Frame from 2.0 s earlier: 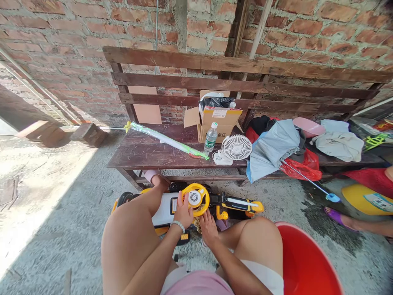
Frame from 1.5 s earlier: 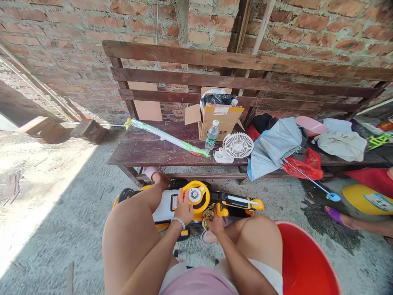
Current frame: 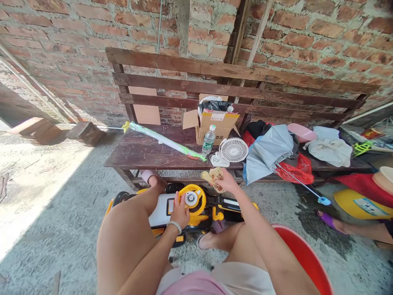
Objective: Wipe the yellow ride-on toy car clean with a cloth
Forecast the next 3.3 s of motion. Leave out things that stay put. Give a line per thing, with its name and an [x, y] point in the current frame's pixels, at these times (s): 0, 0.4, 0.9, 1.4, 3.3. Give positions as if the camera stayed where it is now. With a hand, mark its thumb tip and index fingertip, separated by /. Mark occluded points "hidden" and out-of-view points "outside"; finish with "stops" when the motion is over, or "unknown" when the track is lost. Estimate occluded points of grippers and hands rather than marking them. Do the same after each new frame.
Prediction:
yellowish patterned cloth: [213, 178] [209, 199] [207, 191] hidden [227, 195]
right hand: [216, 182]/[217, 173] [204, 204]/[205, 196] [208, 196]/[206, 189] unknown

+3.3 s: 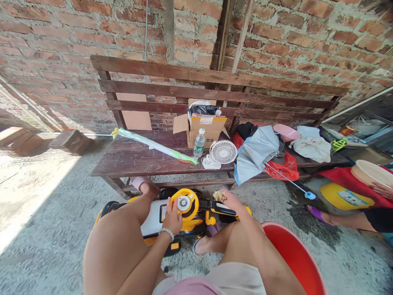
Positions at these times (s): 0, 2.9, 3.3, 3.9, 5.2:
yellowish patterned cloth: [220, 197] [222, 211] [217, 207] [222, 210] [233, 206]
right hand: [225, 202]/[222, 195] [223, 213]/[224, 206] [218, 212]/[218, 207] [223, 207]/[227, 198] [231, 199]/[235, 196]

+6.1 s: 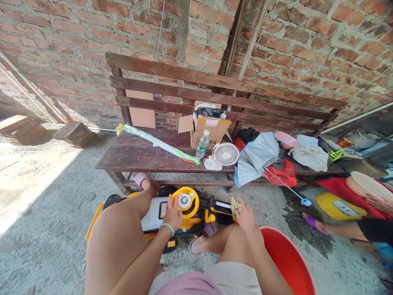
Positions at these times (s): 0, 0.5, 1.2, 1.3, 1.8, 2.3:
yellowish patterned cloth: [236, 206] [223, 205] [222, 206] [231, 208] [220, 206] [229, 206]
right hand: [240, 212]/[238, 203] [230, 214]/[224, 204] [228, 213]/[222, 204] [235, 213]/[231, 207] [225, 214]/[219, 203] [227, 202]/[234, 193]

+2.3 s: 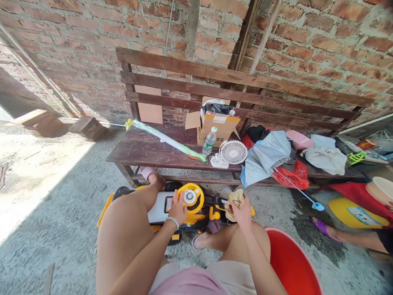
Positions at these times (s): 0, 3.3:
yellowish patterned cloth: [235, 204] [191, 215]
right hand: [233, 200]/[239, 191] [199, 223]/[191, 212]

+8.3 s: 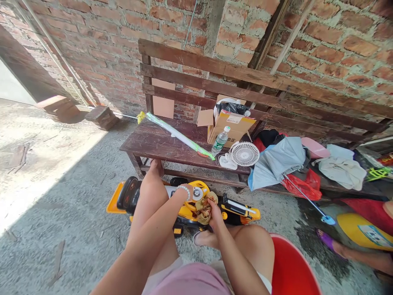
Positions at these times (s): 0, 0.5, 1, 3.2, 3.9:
yellowish patterned cloth: [206, 208] [208, 200] [211, 192] [201, 186] [215, 196]

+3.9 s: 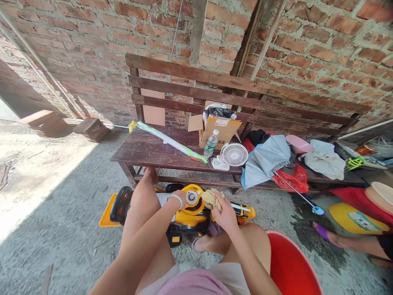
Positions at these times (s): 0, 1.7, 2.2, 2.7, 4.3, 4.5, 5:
yellowish patterned cloth: [210, 199] [227, 202] [224, 197] [221, 205] [228, 197] [228, 202] [224, 199]
right hand: [216, 207]/[212, 193] [228, 212]/[225, 198] [225, 203]/[223, 193] [220, 195]/[221, 192] [232, 205]/[228, 194] [213, 202]/[213, 201] unknown

